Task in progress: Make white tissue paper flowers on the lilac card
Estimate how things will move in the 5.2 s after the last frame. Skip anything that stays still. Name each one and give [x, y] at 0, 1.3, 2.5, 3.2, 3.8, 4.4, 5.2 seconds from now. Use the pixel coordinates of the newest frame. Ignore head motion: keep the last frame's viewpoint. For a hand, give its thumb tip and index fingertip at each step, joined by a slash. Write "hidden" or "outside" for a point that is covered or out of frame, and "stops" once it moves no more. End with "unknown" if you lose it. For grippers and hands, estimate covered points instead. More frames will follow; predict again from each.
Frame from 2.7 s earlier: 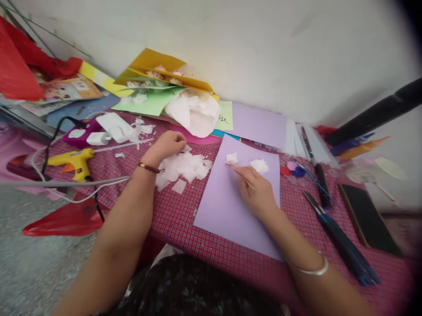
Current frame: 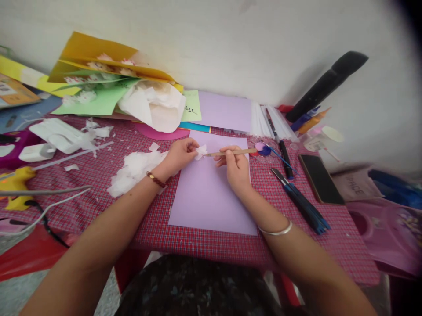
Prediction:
thin wooden stick: [231, 153] [222, 158] [225, 154] [221, 153] [225, 153] [219, 156] [221, 156]
white tissue square: hidden hidden [186, 154] [188, 155] [199, 153] stops
left hand: [196, 154]/[199, 151] [148, 142]/[147, 144] [188, 155]/[186, 152] [188, 156]/[187, 157] [194, 153]/[196, 153] stops
right hand: [227, 148]/[221, 152] [216, 159]/[208, 157] [220, 152]/[217, 152] [215, 152]/[212, 151] [220, 151]/[216, 151] [213, 156]/[209, 155] [215, 156]/[211, 155]

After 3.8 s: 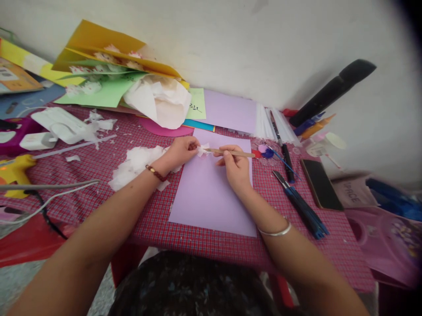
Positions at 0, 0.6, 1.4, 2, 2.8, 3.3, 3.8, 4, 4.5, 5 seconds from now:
thin wooden stick: [229, 153] [222, 155] [225, 156] [218, 159] [222, 161] [227, 157] [226, 157] [227, 158] [230, 154] [232, 153]
white tissue square: hidden hidden hidden hidden hidden hidden hidden [173, 145] [178, 111] [201, 156]
left hand: [197, 151]/[199, 151] [198, 151]/[199, 149] [196, 152]/[197, 152] [197, 151]/[198, 150] [152, 139]/[148, 144] [166, 151]/[173, 150] [170, 153]/[174, 151] [173, 145]/[170, 149] [180, 114]/[176, 113] [203, 157]/[199, 157]
right hand: [224, 150]/[220, 150] [217, 155]/[212, 154] [219, 155]/[214, 154] [214, 161]/[206, 158] [217, 161]/[209, 159] [222, 157]/[217, 155] [222, 156]/[217, 155] [222, 156]/[217, 155] [227, 152]/[222, 153] [227, 151]/[222, 151]

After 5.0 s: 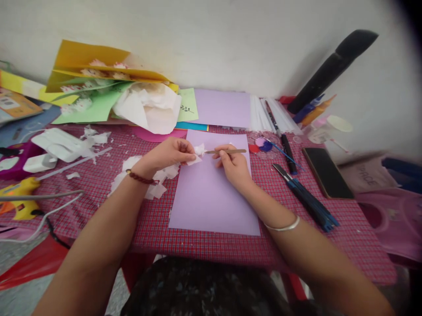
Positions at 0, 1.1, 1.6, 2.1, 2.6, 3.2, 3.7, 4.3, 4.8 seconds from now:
thin wooden stick: [226, 152] [221, 155] [209, 170] [231, 151] [227, 154] [227, 155] [223, 156] [224, 166] [225, 161]
white tissue square: [194, 159] [201, 153] hidden hidden hidden hidden hidden hidden hidden
white tissue square: hidden hidden hidden hidden hidden hidden [179, 150] [206, 162] [209, 158]
left hand: [196, 159]/[193, 159] [197, 152]/[200, 150] [192, 146]/[192, 150] [182, 145]/[184, 145] [176, 161]/[181, 156] [172, 158]/[173, 157] [179, 152]/[175, 152] [204, 162]/[200, 163] [204, 172]/[203, 164]
right hand: [220, 150]/[215, 151] [216, 155]/[210, 155] [210, 169]/[203, 170] [228, 149]/[223, 150] [222, 152]/[218, 155] [221, 152]/[217, 155] [217, 155]/[213, 154] [208, 161]/[210, 164] [214, 160]/[216, 163]

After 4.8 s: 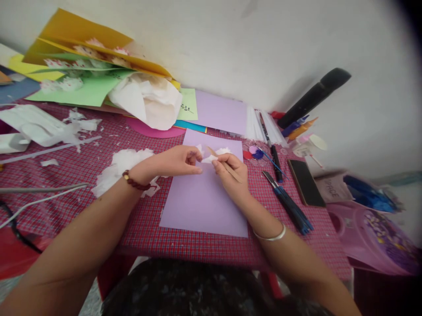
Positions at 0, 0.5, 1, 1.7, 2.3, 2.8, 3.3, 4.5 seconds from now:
thin wooden stick: [224, 164] [221, 164] [219, 162] [223, 156] [217, 160] [208, 172] [222, 161] [218, 162]
white tissue square: [209, 159] [206, 156] [180, 141] [197, 153] hidden hidden hidden hidden
left hand: [202, 172]/[201, 165] [206, 154]/[198, 155] [181, 141]/[174, 140] [193, 156]/[195, 149] [194, 151]/[194, 147] [161, 160]/[164, 156] [160, 162]/[158, 159] [176, 149]/[172, 142]
right hand: [214, 162]/[215, 165] [215, 163]/[213, 163] [214, 161]/[207, 160] [219, 153]/[213, 153] [213, 158]/[206, 159] [206, 170]/[197, 169] [219, 159]/[212, 159] [213, 159]/[207, 160]

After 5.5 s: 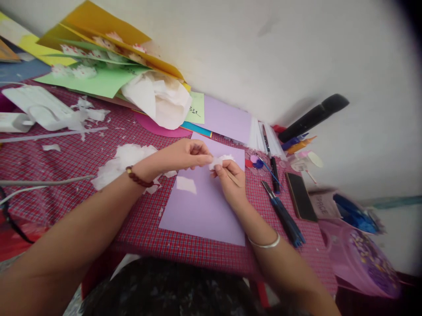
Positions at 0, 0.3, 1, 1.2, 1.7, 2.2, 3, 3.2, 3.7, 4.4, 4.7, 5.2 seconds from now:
thin wooden stick: [229, 175] [222, 163] [218, 166] [218, 164] [224, 162] [222, 164] [215, 170] [214, 170] [227, 163] stops
white tissue square: [215, 163] [198, 140] [190, 146] [189, 149] [200, 158] [203, 156] hidden hidden hidden hidden hidden hidden
white tissue square: [186, 184] [186, 184] [186, 184] [186, 184] [186, 184] [186, 184] [195, 202] [196, 203] [196, 201] [196, 201] [196, 201] [198, 197]
left hand: [211, 164]/[206, 163] [199, 143]/[192, 143] [191, 147]/[187, 146] [191, 150]/[187, 149] [195, 160]/[196, 159] [197, 156]/[197, 158] [197, 197]/[203, 192] [196, 197]/[194, 201] [193, 181]/[194, 181] [198, 184]/[197, 184] [196, 192]/[201, 193] [194, 189]/[196, 192]
right hand: [216, 165]/[215, 170] [224, 163]/[216, 160] [213, 165]/[207, 165] [215, 163]/[209, 162] [221, 158]/[215, 158] [218, 163]/[211, 162] [210, 167]/[201, 166] [210, 168]/[202, 166] [226, 157]/[219, 161] stops

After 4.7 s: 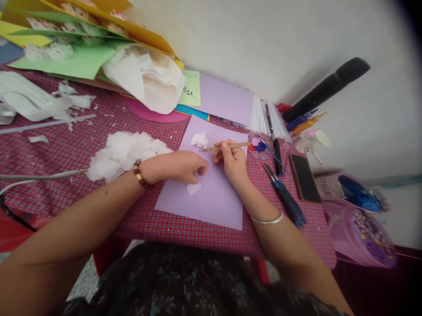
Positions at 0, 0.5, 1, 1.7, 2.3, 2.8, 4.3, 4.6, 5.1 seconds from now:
white tissue square: [194, 188] [195, 183] [195, 140] [201, 143] stops
left hand: [193, 179]/[199, 179] [191, 175]/[193, 178] [191, 140]/[193, 134] [199, 147]/[199, 148] [197, 143]/[198, 145] [199, 143]/[200, 146] [200, 144]/[200, 146] [199, 143]/[200, 145] [199, 138]/[198, 141]

